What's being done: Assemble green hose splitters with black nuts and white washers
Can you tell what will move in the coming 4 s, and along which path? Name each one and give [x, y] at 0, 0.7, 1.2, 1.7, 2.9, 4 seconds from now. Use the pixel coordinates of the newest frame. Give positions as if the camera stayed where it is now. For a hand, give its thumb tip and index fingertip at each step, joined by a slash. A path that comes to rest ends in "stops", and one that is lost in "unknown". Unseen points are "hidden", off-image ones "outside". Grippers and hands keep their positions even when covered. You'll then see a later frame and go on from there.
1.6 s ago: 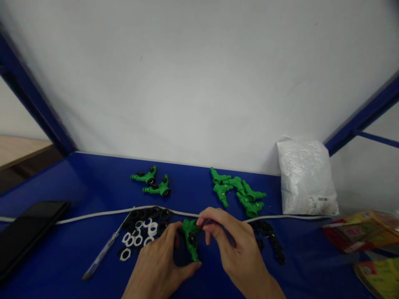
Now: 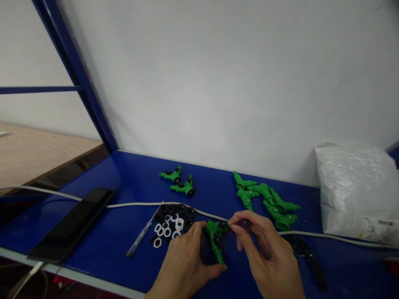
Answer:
green Y-shaped hose splitter: [216, 238] [216, 237] [216, 237] [217, 235] [218, 238] [229, 230]
screwdriver with red and blue handle: [240, 223] [233, 227] [233, 226] [279, 253] [294, 271] [294, 271]
left hand: [219, 267]/[208, 232] [221, 267]/[207, 230] [222, 267]/[208, 231] [221, 264]/[207, 224] [218, 264]/[215, 220] [176, 220]/[178, 219]
right hand: [236, 228]/[234, 218] [241, 232]/[227, 224] [233, 230]/[224, 224] [290, 266]/[289, 254] [219, 229]/[210, 215] [220, 228]/[222, 220]

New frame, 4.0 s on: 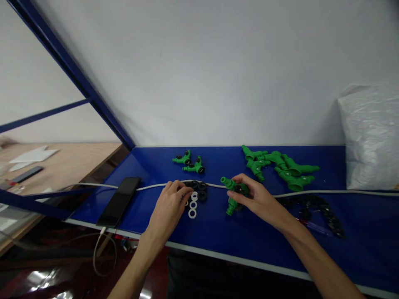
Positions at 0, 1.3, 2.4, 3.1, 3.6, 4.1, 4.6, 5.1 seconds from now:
green Y-shaped hose splitter: [236, 194] [234, 197] [235, 193] [233, 185] [231, 189] [236, 192] [238, 224] [228, 216]
left hand: [190, 192]/[192, 192] [228, 174]/[225, 177] [237, 172]/[234, 179] [231, 169]/[229, 180] [233, 167]/[229, 180] [222, 170]/[227, 171] [225, 202]/[231, 197] [184, 211]/[189, 209]
right hand: [227, 192]/[230, 187] [225, 189]/[220, 186] [237, 176]/[230, 181] [234, 176]/[223, 184] [235, 180]/[225, 187] [252, 178]/[237, 183] [248, 213]/[249, 202] [223, 219]/[226, 212]

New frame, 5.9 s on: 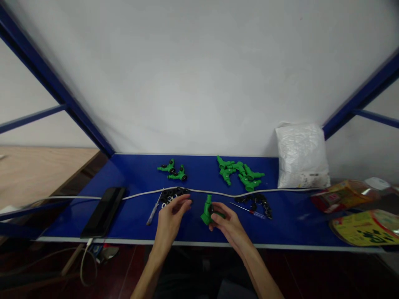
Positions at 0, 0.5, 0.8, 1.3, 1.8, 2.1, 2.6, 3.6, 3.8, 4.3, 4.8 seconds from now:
left hand: [190, 201]/[189, 197] [203, 196]/[206, 196] [205, 196]/[209, 200] [206, 195]/[207, 198] [206, 194]/[208, 199] [207, 192]/[208, 199] [207, 193]/[208, 199] [207, 193]/[214, 200] [207, 192]/[214, 200] [206, 193]/[211, 202] [206, 192]/[208, 203]
right hand: [211, 214]/[210, 205] [204, 220]/[204, 209] [203, 217]/[203, 208] [205, 198]/[199, 199] [207, 195]/[198, 204] [208, 195]/[198, 203] [207, 194]/[199, 200] [208, 198]/[200, 203] [208, 197]/[201, 207] [207, 196]/[204, 212] [207, 196]/[204, 213]

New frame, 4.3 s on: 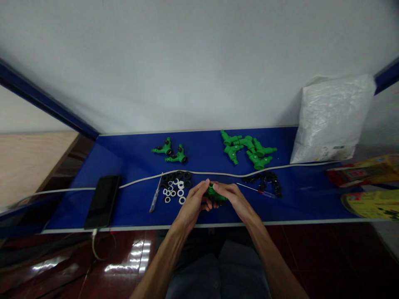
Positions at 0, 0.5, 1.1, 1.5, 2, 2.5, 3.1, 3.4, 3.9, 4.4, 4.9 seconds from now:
white washer: hidden hidden hidden hidden hidden [180, 184] [205, 188] [213, 192] stops
left hand: [211, 180]/[216, 188] [211, 179]/[213, 188] [202, 183]/[204, 184] [216, 195]/[213, 190] [208, 192]/[207, 184] [180, 188]/[182, 185] [201, 186]/[202, 187] [211, 188]/[210, 187] [213, 190]/[213, 187] [214, 195]/[214, 191] [218, 193]/[217, 185]
right hand: [212, 185]/[210, 200] [212, 184]/[209, 201] [215, 186]/[209, 186] [221, 183]/[216, 175] [213, 199]/[213, 190] [214, 198]/[217, 189] [213, 201]/[212, 185] [213, 203]/[210, 187] [213, 201]/[211, 187] stops

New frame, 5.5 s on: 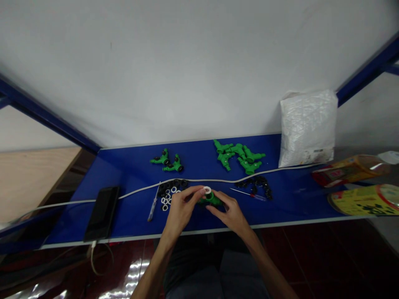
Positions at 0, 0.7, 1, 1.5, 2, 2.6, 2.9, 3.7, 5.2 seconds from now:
white washer: [207, 190] [205, 195] [209, 195] [207, 196] [210, 198] [209, 197] [209, 197] [210, 192] [207, 200]
left hand: [205, 190]/[207, 190] [206, 195]/[206, 195] [205, 195]/[210, 195] [202, 195]/[205, 187] [209, 197]/[208, 193] [204, 199]/[209, 190] [207, 202]/[208, 192] [207, 199]/[206, 197] [205, 189]/[207, 185]
right hand: [208, 208]/[206, 192] [208, 207]/[206, 191] [208, 208]/[206, 192] [208, 208]/[206, 193] [211, 202]/[208, 191] [209, 196]/[206, 189] [208, 197]/[207, 190] [209, 193]/[208, 185] [205, 199]/[202, 188]

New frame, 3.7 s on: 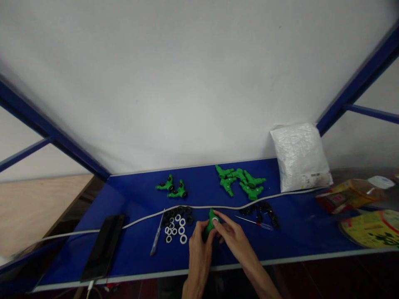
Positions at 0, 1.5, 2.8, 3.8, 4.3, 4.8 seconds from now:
white washer: [215, 220] [213, 228] hidden hidden hidden hidden
left hand: [213, 228]/[212, 226] [210, 216]/[212, 212] [213, 223]/[213, 215] [212, 223]/[212, 215] [213, 229]/[207, 216] [215, 230]/[211, 218]
right hand: [215, 221]/[213, 213] [211, 227]/[208, 215] [216, 225]/[213, 220] [217, 224]/[219, 220] [220, 222]/[220, 224] [222, 224]/[222, 225]

